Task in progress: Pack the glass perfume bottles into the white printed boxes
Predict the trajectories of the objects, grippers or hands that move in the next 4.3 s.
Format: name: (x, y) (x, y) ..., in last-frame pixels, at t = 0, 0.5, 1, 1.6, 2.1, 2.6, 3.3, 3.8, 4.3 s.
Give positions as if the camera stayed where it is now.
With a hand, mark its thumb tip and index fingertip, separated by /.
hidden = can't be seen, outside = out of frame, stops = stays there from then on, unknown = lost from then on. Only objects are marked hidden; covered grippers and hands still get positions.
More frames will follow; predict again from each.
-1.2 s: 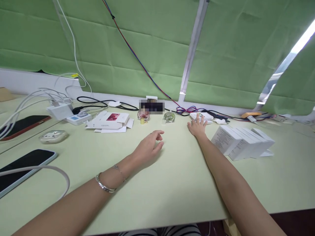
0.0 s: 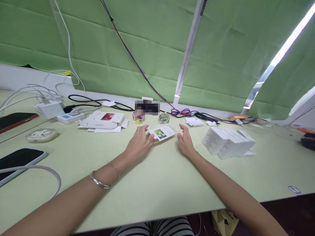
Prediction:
white box with green flower print: (162, 134) (161, 135) (161, 140) stops
left hand: (152, 134)/(149, 126) (155, 140)/(151, 129) (158, 146)/(153, 135) stops
right hand: (178, 134)/(178, 125) (176, 136)/(173, 131) (171, 141)/(169, 132) (173, 148)/(168, 133) (174, 149)/(170, 132) (171, 150)/(168, 134) (170, 151)/(170, 140) (170, 151)/(170, 141) (173, 148)/(169, 139)

